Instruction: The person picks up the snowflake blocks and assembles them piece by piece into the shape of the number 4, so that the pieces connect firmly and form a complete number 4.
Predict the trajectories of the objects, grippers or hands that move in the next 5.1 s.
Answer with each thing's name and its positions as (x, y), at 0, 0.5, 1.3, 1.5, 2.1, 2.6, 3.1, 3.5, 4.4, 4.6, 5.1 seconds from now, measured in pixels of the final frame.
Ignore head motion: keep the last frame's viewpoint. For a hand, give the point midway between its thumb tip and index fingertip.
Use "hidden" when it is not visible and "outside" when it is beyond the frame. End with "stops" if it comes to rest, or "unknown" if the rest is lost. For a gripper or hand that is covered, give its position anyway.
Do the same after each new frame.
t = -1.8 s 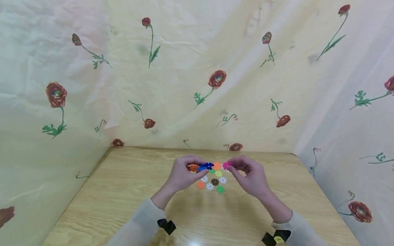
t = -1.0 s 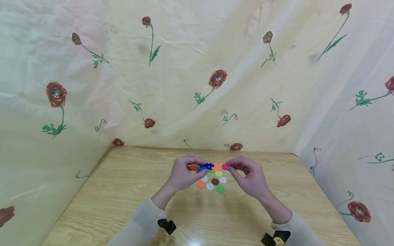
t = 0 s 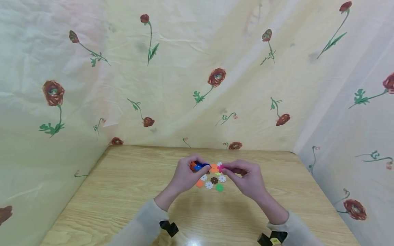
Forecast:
pink snowflake block: (221, 168) (221, 167) (222, 160) (221, 159) stops
green snowflake block: (220, 188) (220, 188) (220, 188) (220, 188) (220, 188) (220, 188) (220, 188) (217, 189) (222, 188) (225, 179) (229, 161)
right hand: (229, 170) (229, 168) (232, 159) (235, 158) (235, 163) (228, 175) (225, 183) (223, 188) (226, 188) (230, 181) (239, 164)

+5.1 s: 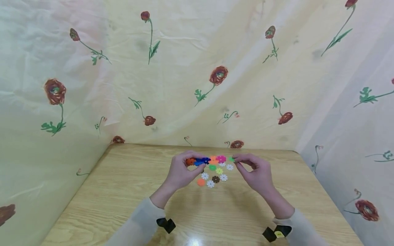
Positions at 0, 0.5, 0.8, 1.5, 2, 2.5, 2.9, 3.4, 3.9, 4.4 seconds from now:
green snowflake block: (232, 159) (229, 162) (229, 163) (228, 166) (229, 166) (231, 165) (231, 164) (229, 161) stops
right hand: (241, 163) (239, 165) (238, 167) (237, 169) (238, 170) (238, 169) (238, 166) (240, 161) (238, 160) (232, 167)

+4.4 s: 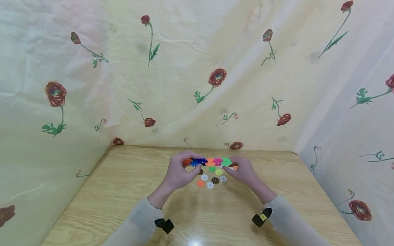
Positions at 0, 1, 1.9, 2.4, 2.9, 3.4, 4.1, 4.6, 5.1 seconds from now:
green snowflake block: (227, 162) (226, 163) (226, 163) (224, 161) (224, 161) (225, 162) (225, 162) (225, 161) (228, 153)
yellow snowflake block: (219, 172) (221, 174) (228, 165) (234, 157) (232, 159) (232, 160) (231, 160) (229, 159) (231, 149)
right hand: (231, 168) (226, 177) (235, 169) (242, 157) (241, 159) (239, 162) (239, 161) (238, 160) (240, 150)

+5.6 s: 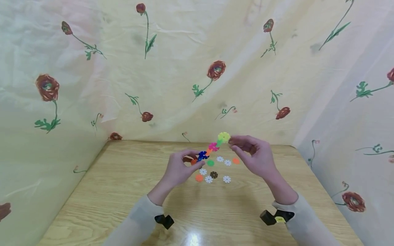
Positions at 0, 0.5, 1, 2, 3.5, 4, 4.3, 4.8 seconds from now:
orange and blue snowflake block chain: (203, 156) (198, 150) (199, 151) (201, 151) (211, 152) stops
pink snowflake block: (214, 147) (206, 139) (208, 141) (208, 139) (220, 140) (222, 143) (222, 142) (225, 141)
green snowflake block: (220, 142) (210, 132) (213, 135) (211, 132) (226, 134) (228, 136) (228, 136) (231, 135)
yellow snowflake block: (223, 137) (213, 126) (216, 129) (214, 125) (230, 127) (231, 130) (232, 130) (237, 129)
white snowflake block: (227, 179) (227, 179) (227, 179) (217, 163) (211, 162) (210, 163) (211, 162) (212, 160)
right hand: (238, 144) (234, 170) (233, 181) (221, 164) (219, 163) (218, 165) (218, 164) (220, 160)

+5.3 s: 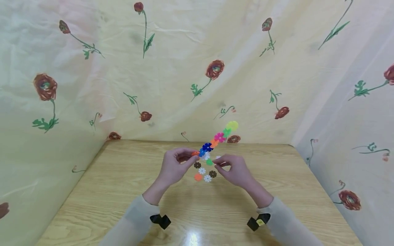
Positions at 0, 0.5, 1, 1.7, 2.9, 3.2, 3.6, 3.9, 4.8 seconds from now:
brown snowflake block: (212, 174) (212, 174) (217, 178) (221, 178) (218, 158) (217, 158) (216, 159) (214, 159) (215, 156)
right hand: (221, 165) (219, 175) (222, 180) (224, 180) (227, 156) (226, 156) (225, 158) (223, 158) (222, 156)

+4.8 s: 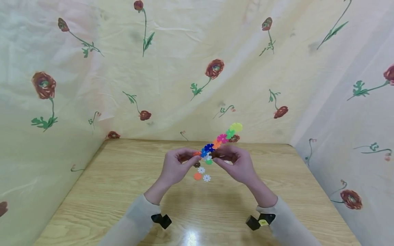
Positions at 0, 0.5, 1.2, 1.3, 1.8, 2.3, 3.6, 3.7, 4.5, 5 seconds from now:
pink snowflake block: (222, 139) (216, 134) (216, 136) (216, 135) (218, 135) (217, 136) (219, 137) (218, 136) (220, 140) (221, 140)
green snowflake block: (230, 134) (223, 128) (224, 130) (223, 130) (225, 130) (225, 130) (227, 132) (226, 131) (228, 135) (228, 136)
yellow snowflake block: (236, 128) (229, 122) (230, 125) (229, 124) (230, 124) (231, 124) (233, 126) (231, 125) (234, 129) (235, 130)
green snowflake block: (209, 162) (209, 162) (210, 164) (213, 167) (218, 174) (222, 169) (220, 154) (220, 154) (219, 158) (218, 158)
right hand: (221, 155) (220, 156) (218, 170) (219, 171) (224, 175) (226, 171) (230, 159) stops

